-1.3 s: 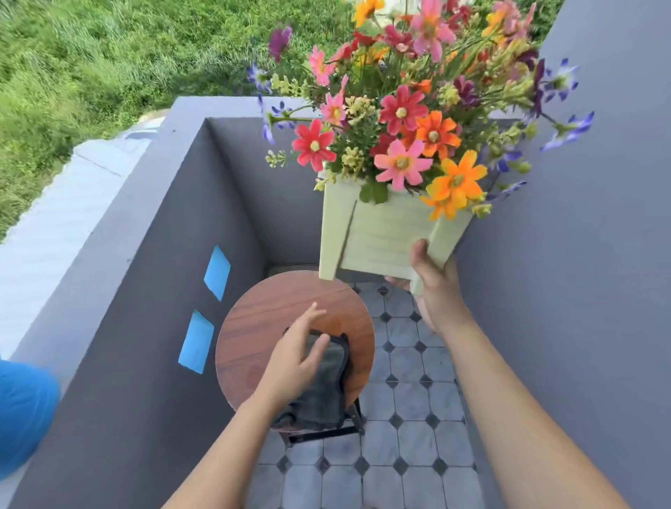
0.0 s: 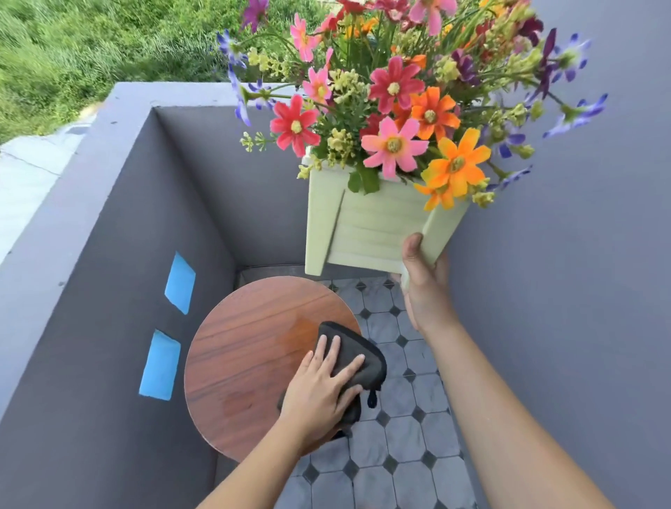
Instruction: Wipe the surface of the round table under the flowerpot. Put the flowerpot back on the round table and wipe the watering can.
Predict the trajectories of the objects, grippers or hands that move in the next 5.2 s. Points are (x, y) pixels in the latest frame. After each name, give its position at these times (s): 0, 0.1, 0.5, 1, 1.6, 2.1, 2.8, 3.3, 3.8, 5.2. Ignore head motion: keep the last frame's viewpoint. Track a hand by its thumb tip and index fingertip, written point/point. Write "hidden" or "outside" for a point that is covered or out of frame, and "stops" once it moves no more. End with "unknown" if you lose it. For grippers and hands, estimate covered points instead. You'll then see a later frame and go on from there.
pale green flowerpot with colorful flowers: (390, 180) (399, 180) (383, 198) (354, 186) (333, 169) (371, 164) (443, 184) (402, 243) (299, 276) (280, 323)
dark cleaning cloth: (341, 373) (342, 367) (308, 305) (227, 336) (315, 488) (241, 355) (352, 356) (253, 491) (172, 424) (183, 474)
left hand: (353, 374)/(350, 363) (352, 367)/(349, 360) (310, 291)/(301, 273) (238, 335)/(219, 316) (328, 492)/(334, 472) (261, 357)/(250, 328) (366, 372)/(366, 355) (255, 507)/(262, 488) (157, 391)/(181, 395) (172, 409)/(182, 410)
right hand: (405, 237)/(405, 218) (408, 236)/(406, 215) (394, 239)/(395, 228) (364, 239)/(373, 215) (342, 249)/(359, 216) (391, 226)/(397, 200) (472, 242)/(479, 215) (426, 322)/(425, 286) (305, 342)/(310, 315) (305, 416)/(324, 397)

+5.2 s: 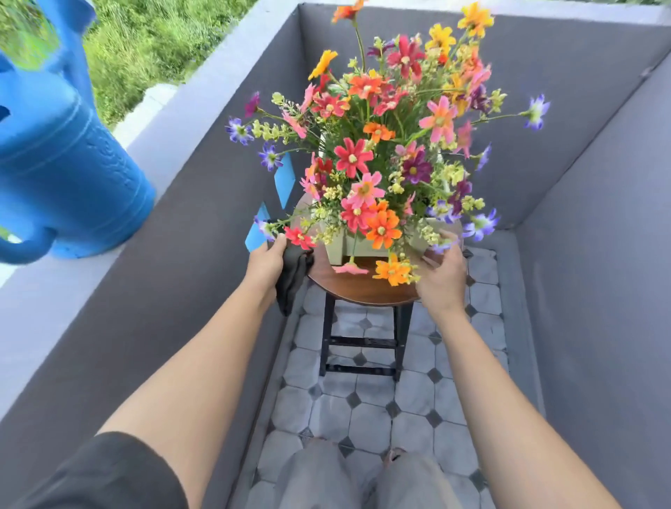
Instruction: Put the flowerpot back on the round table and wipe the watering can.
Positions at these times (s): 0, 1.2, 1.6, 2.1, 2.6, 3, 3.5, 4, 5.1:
pale green flowerpot with colorful flowers: (383, 199) (379, 99) (379, 99) (379, 99) (379, 99) (379, 99) (379, 99) (379, 99) hidden
dark cleaning cloth: (292, 271) hidden outside outside outside outside hidden hidden (455, 352)
blue watering can: (65, 168) (65, 168) (65, 168) (65, 168) (72, 157) (73, 148) outside outside (451, 350)

